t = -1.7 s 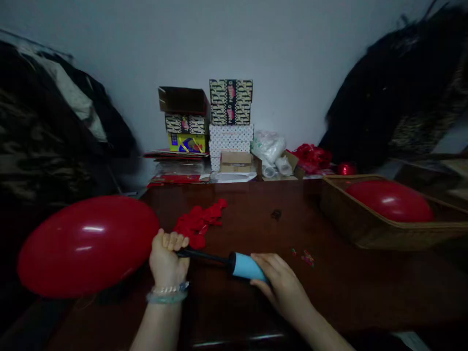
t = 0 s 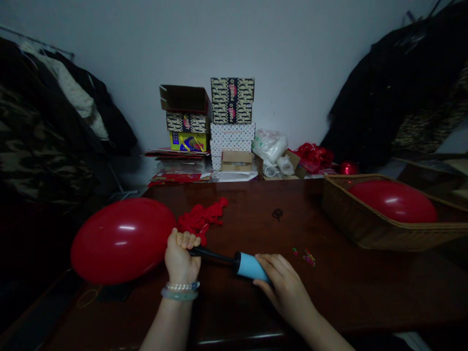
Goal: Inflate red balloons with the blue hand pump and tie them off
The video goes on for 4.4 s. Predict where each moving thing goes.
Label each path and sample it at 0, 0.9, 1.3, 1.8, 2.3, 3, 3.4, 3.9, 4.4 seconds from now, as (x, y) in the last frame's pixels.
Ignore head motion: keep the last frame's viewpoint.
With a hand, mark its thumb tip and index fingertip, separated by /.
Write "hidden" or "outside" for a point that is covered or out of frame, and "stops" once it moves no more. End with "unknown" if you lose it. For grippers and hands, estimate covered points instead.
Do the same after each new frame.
inflated red balloon: (124, 241) (125, 242) (114, 245) (139, 232) (118, 237) (148, 233) (141, 237) (99, 249) (143, 234)
left hand: (182, 227)/(178, 245) (188, 226)/(188, 244) (179, 226)/(180, 243) (197, 227)/(197, 247) (177, 225)/(179, 244) (191, 227)/(191, 245) (196, 226)/(196, 247) (172, 225)/(172, 243) (195, 227)/(195, 246)
right hand: (258, 280)/(254, 258) (252, 283)/(249, 258) (255, 283)/(251, 262) (252, 285)/(249, 263) stops

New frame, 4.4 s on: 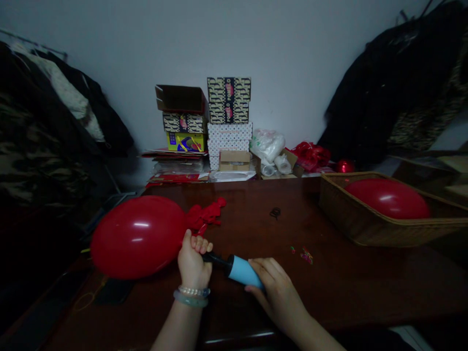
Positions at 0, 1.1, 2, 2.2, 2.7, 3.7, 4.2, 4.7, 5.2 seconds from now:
inflated red balloon: (140, 237) (129, 239) (97, 252) (113, 248) (154, 235) (128, 244) (142, 237) (98, 256) (154, 232)
left hand: (193, 228)/(192, 248) (184, 229)/(184, 248) (172, 227)/(168, 244) (178, 227)/(174, 244) (199, 228)/(198, 247) (181, 230)/(179, 246) (194, 228)/(193, 247) (176, 227)/(173, 245) (202, 230)/(203, 251)

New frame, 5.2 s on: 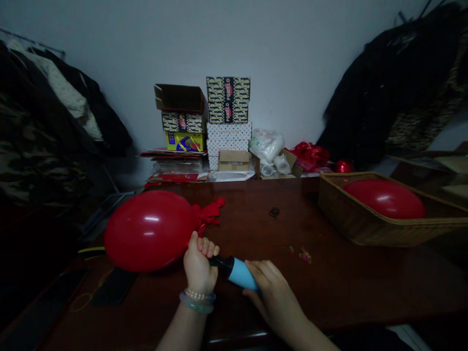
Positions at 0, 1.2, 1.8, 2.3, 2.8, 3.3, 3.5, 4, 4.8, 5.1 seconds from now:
inflated red balloon: (150, 231) (130, 242) (108, 242) (101, 256) (141, 227) (80, 265) (110, 248) (139, 238) (124, 239) (147, 232)
left hand: (199, 230)/(199, 250) (193, 228)/(191, 247) (172, 228)/(167, 246) (179, 227)/(176, 245) (189, 226)/(188, 245) (171, 227)/(167, 246) (181, 228)/(179, 246) (194, 227)/(193, 247) (189, 228)/(186, 246) (199, 229)/(197, 247)
right hand: (250, 289)/(242, 263) (249, 287)/(244, 262) (250, 282)/(245, 258) (250, 284)/(245, 261) (247, 286)/(244, 260) (251, 282)/(248, 259) (252, 280)/(249, 258) (248, 284)/(245, 260) stops

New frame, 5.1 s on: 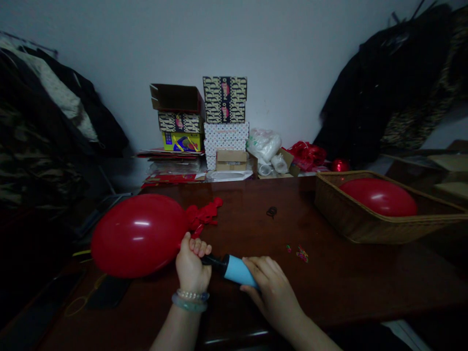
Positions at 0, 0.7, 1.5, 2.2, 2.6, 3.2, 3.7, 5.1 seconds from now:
inflated red balloon: (140, 235) (91, 258) (122, 240) (135, 241) (139, 236) (101, 256) (135, 240) (130, 238)
left hand: (193, 231)/(191, 249) (167, 228)/(165, 246) (180, 226)/(178, 245) (190, 230)/(188, 250) (188, 228)/(186, 248) (170, 229)/(166, 247) (190, 231)/(189, 250) (180, 227)/(178, 247)

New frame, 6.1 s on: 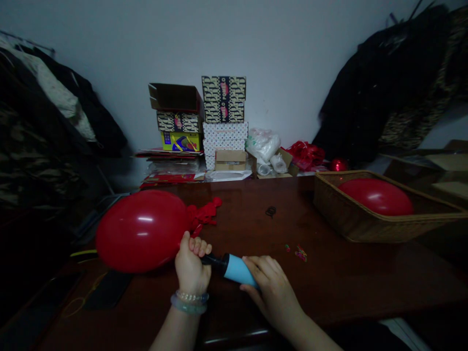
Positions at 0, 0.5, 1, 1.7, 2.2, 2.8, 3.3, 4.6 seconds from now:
inflated red balloon: (142, 231) (86, 250) (121, 248) (65, 259) (109, 244) (105, 244) (80, 260) (94, 253)
left hand: (191, 229)/(190, 249) (168, 228)/(163, 247) (185, 230)/(183, 249) (162, 228)/(159, 249) (180, 229)/(179, 248) (175, 227)/(172, 247) (166, 229)/(163, 247) (170, 229)/(166, 247)

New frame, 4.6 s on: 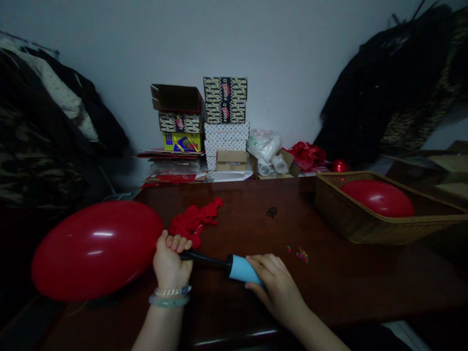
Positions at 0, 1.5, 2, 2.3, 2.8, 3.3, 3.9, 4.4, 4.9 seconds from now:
inflated red balloon: (98, 251) (130, 241) (130, 238) (75, 256) (135, 241) (107, 242) (111, 249) (134, 240) (79, 260)
left hand: (172, 228)/(169, 246) (190, 232)/(187, 248) (186, 227)/(184, 246) (163, 226)/(159, 244) (192, 231)/(190, 248) (176, 226)/(173, 244) (174, 229)/(170, 245) (190, 230)/(186, 246) (168, 230)/(163, 246)

